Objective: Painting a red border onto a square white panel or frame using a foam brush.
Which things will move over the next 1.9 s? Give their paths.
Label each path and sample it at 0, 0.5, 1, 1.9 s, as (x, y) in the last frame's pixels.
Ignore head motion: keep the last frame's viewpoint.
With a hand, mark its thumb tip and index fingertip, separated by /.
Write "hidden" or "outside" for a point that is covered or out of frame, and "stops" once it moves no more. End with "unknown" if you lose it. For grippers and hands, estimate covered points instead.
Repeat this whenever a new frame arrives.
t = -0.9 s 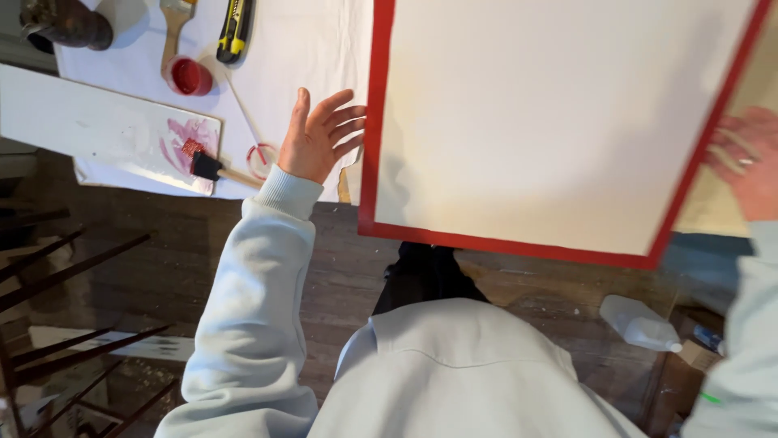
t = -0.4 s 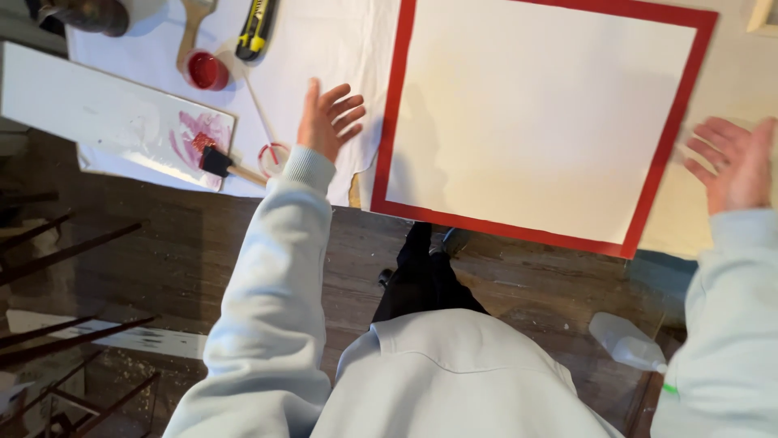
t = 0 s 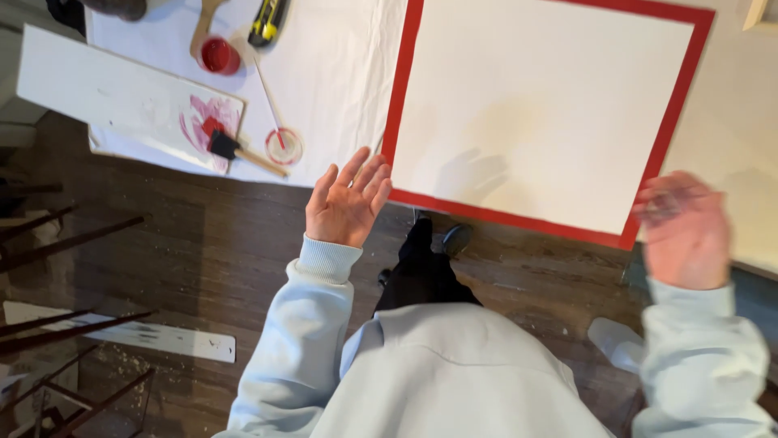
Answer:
left hand: (330, 169)/(363, 149) (304, 185)/(344, 168) (323, 180)/(358, 161) (399, 323)/(424, 252)
right hand: (708, 193)/(668, 180) (609, 267)/(557, 257) (604, 271)/(549, 258) (443, 228)/(394, 165)

